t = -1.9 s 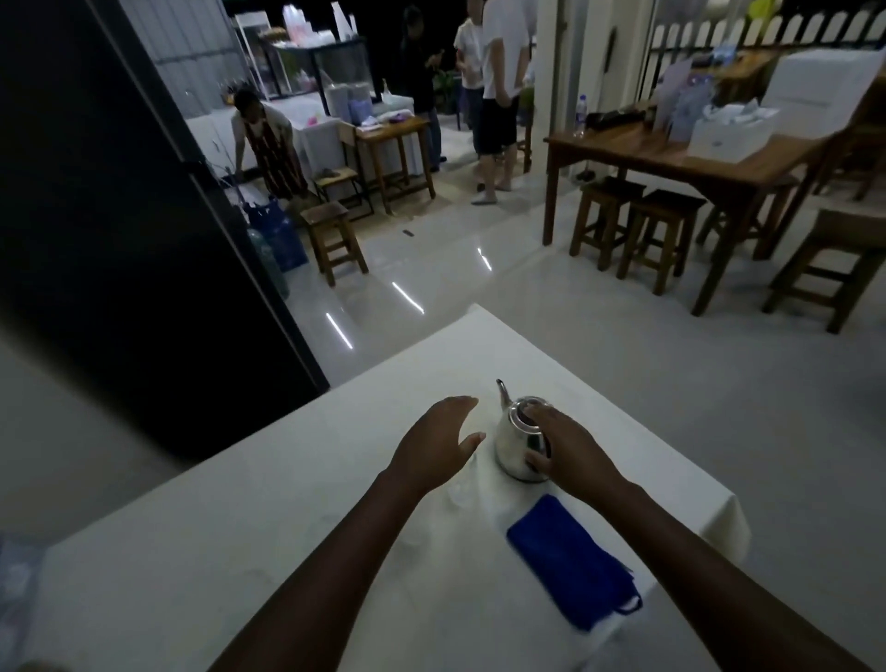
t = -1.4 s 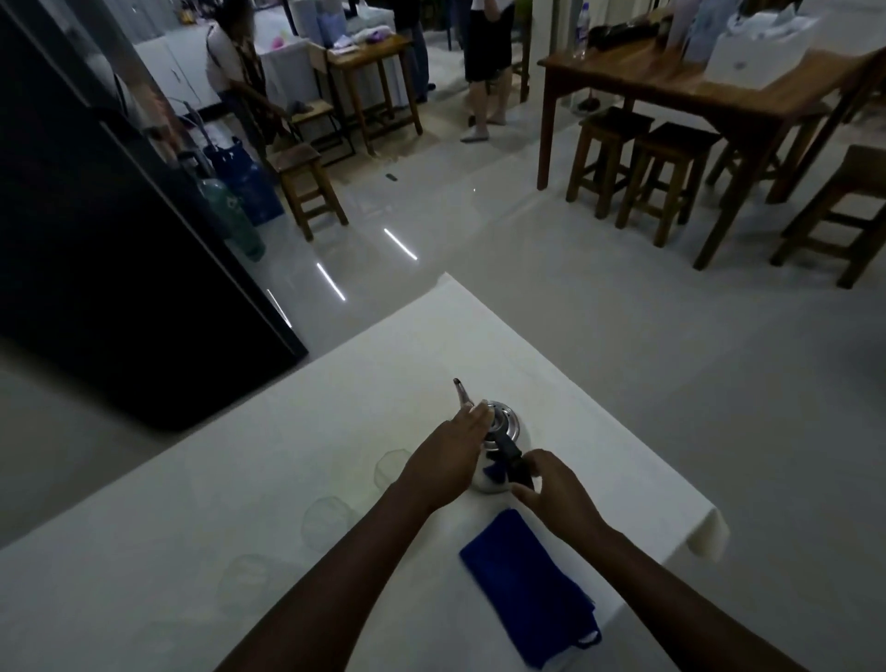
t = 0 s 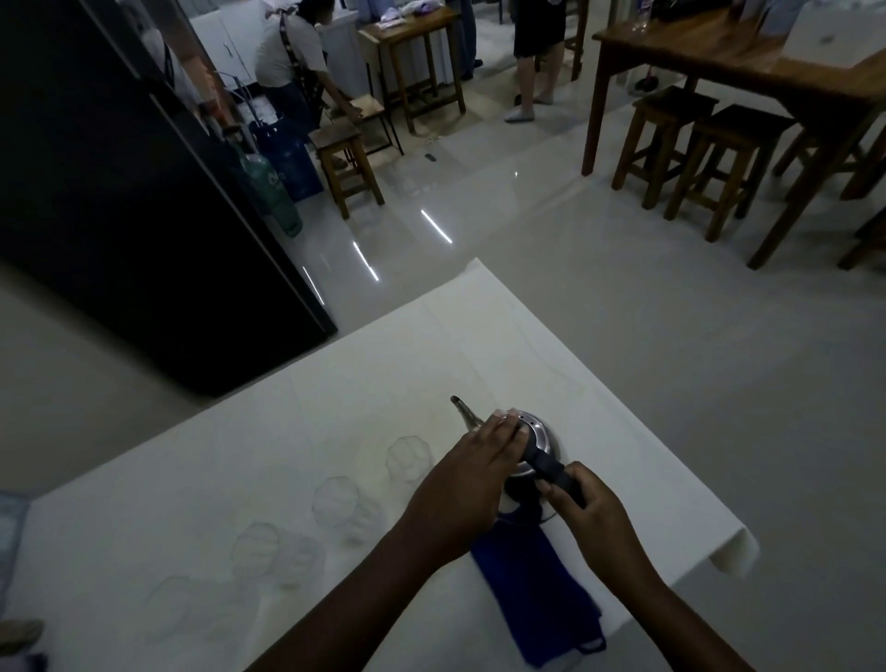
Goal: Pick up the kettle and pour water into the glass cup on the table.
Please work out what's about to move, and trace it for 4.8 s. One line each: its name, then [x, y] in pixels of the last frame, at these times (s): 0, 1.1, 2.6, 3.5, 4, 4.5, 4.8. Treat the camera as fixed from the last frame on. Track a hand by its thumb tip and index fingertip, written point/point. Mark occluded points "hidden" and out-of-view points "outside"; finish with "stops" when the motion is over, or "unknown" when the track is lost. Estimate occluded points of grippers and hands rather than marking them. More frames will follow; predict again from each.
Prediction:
steel kettle with black handle: [523, 463] [346, 656] [307, 647] stops
left hand: [492, 472]/[521, 421] outside/[234, 668] outside/[151, 639] outside/[155, 635] outside/[153, 638] outside/[150, 641] outside/[148, 636]
right hand: [542, 485]/[551, 498] outside outside outside outside outside outside

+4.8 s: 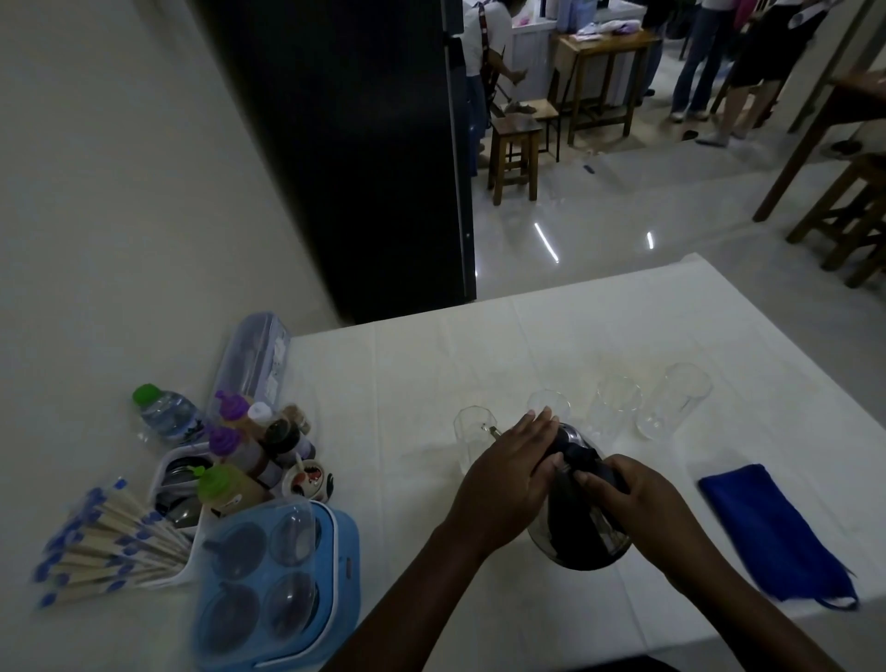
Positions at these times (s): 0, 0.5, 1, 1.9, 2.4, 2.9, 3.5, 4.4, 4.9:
steel kettle with black handle: [574, 503] [579, 506] [583, 506] [570, 504] [616, 487] [676, 461] [668, 452] [678, 452] [682, 450]
left hand: [557, 452]/[556, 411] [562, 454]/[557, 413] [563, 450]/[559, 411] [562, 452]/[563, 413] [620, 442]/[618, 404] [669, 415]/[656, 381] [648, 409]/[634, 377] [653, 409]/[638, 376] [656, 405]/[641, 373]
right hand: [581, 475]/[589, 491] [582, 475]/[588, 488] [585, 474]/[593, 489] [582, 483]/[591, 501] [637, 478]/[641, 494] [681, 447]/[685, 456] [666, 434]/[681, 442] [673, 430]/[690, 437] [676, 425]/[695, 433]

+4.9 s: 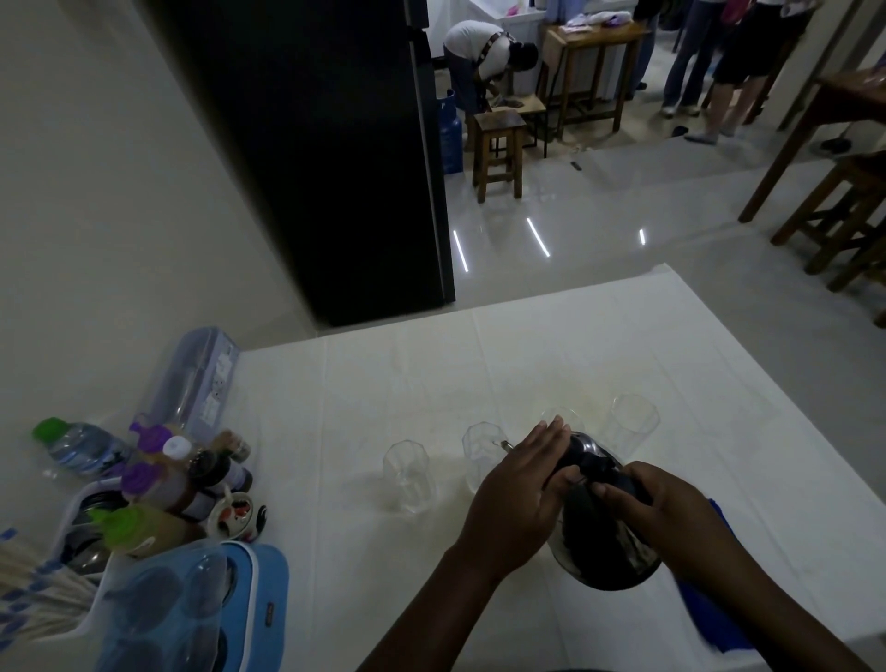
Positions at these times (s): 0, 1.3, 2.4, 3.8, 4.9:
steel kettle with black handle: [598, 515] [604, 519] [594, 527] [703, 498] [703, 490]
left hand: [574, 463]/[566, 421] [574, 463]/[568, 422] [591, 482]/[587, 438] [678, 447]/[662, 408] [676, 439]/[657, 401]
right hand: [595, 484]/[611, 498] [596, 483]/[613, 499] [610, 517]/[616, 533] [700, 472]/[719, 486] [694, 459]/[714, 475]

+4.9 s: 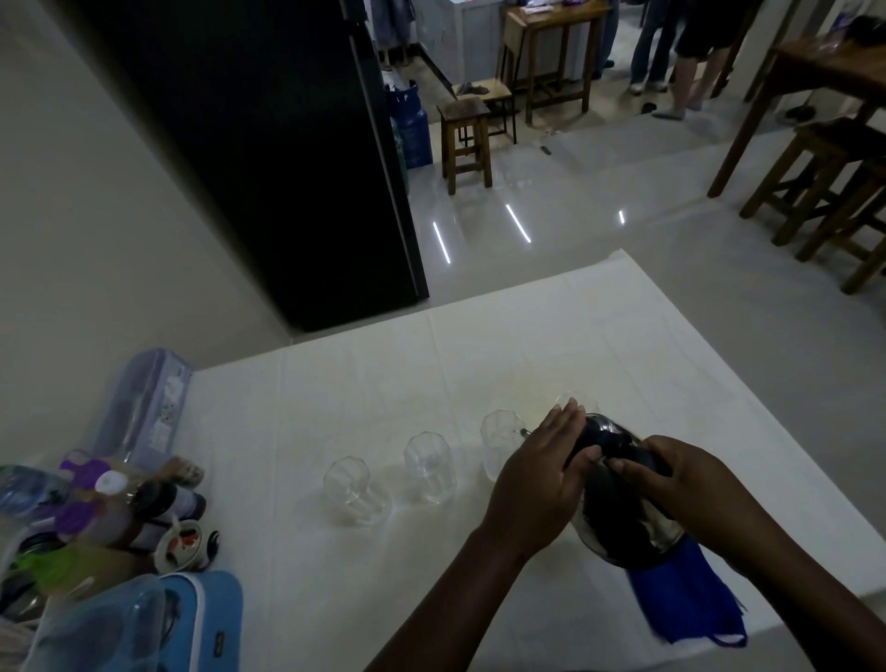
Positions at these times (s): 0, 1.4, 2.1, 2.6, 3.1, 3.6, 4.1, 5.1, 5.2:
steel kettle with black handle: [622, 495] [624, 492] [622, 494] [612, 503] [675, 494] [732, 465] [732, 449] [728, 437] [730, 438]
left hand: [594, 444]/[581, 404] [589, 440]/[577, 401] [584, 441]/[575, 400] [602, 456]/[592, 413] [674, 458]/[663, 410] [723, 429]/[687, 385] [704, 417]/[671, 375] [692, 407]/[660, 367] [693, 407]/[660, 367]
right hand: [613, 463]/[630, 480] [611, 458]/[629, 475] [605, 455]/[622, 471] [622, 485]/[639, 503] [695, 488]/[713, 509] [733, 446]/[758, 463] [717, 427]/[745, 440] [706, 410]/[732, 420] [707, 409]/[735, 421]

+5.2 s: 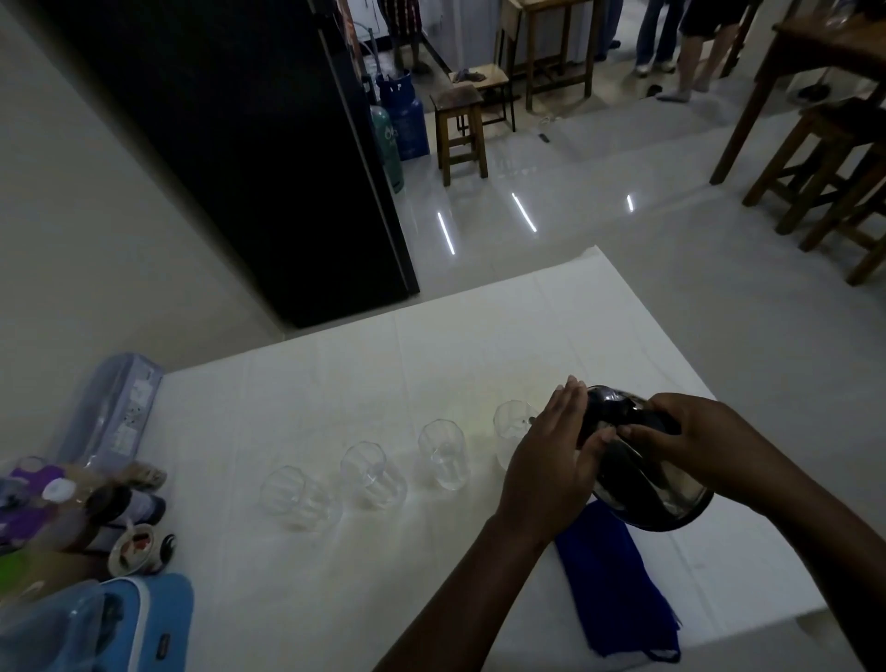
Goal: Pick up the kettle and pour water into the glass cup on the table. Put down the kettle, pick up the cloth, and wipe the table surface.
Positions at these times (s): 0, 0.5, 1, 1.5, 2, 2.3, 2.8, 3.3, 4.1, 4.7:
steel kettle with black handle: [640, 459] [643, 460] [642, 460] [642, 455] [639, 450] [639, 450] [637, 457] [636, 465] [617, 432] [612, 435]
left hand: [605, 426]/[582, 381] [603, 428]/[581, 383] [602, 427]/[579, 384] [598, 423]/[575, 379] [595, 418]/[570, 374] [592, 418]/[569, 374] [593, 424]/[574, 379] [617, 424]/[609, 383] [609, 409]/[642, 379] [604, 435]/[641, 399]
right hand: [620, 428]/[643, 443] [620, 429]/[638, 440] [618, 429]/[637, 438] [615, 423]/[639, 435] [610, 417]/[632, 426] [608, 417]/[630, 425] [612, 427]/[632, 439] [641, 442]/[658, 458] [645, 438]/[645, 450] [632, 459]/[630, 463]

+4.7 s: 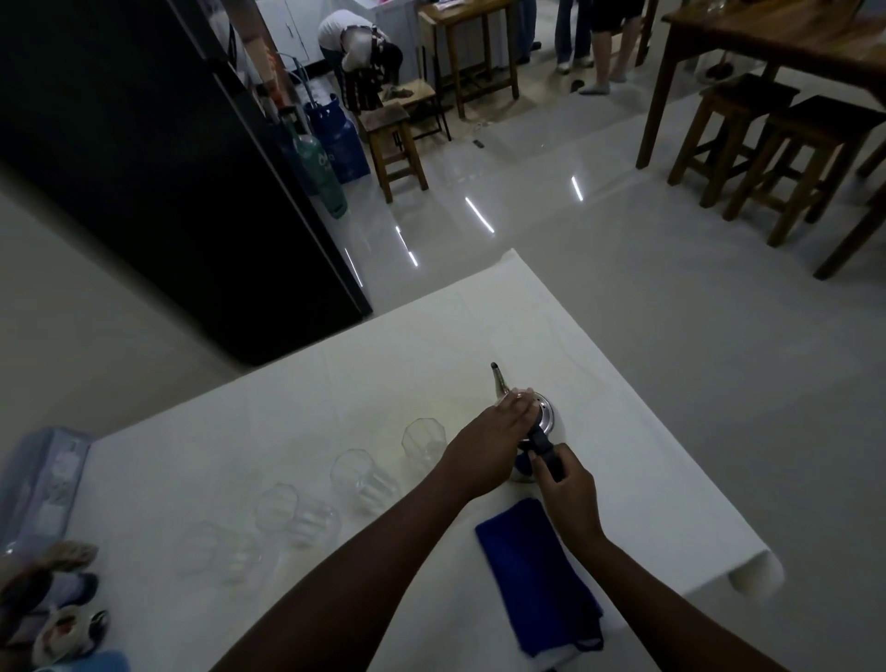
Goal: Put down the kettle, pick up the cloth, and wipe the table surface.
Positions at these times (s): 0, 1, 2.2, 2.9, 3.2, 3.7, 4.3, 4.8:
blue cloth: [539, 578] [533, 562] [464, 565] [441, 566] [447, 559] [423, 572] [352, 612] [310, 630]
left hand: [506, 440]/[535, 400] [472, 549]/[472, 523] [375, 611]/[378, 575] [357, 620]/[358, 583] [351, 625]/[354, 590] [334, 632]/[320, 591] [253, 670]/[253, 636] outside/[223, 643]
right hand: [535, 459]/[534, 462] [497, 602]/[505, 540] [457, 584]/[453, 549] [431, 593]/[411, 546] [445, 595]/[420, 541] [416, 595]/[395, 549] [347, 655]/[313, 602] outside/[270, 627]

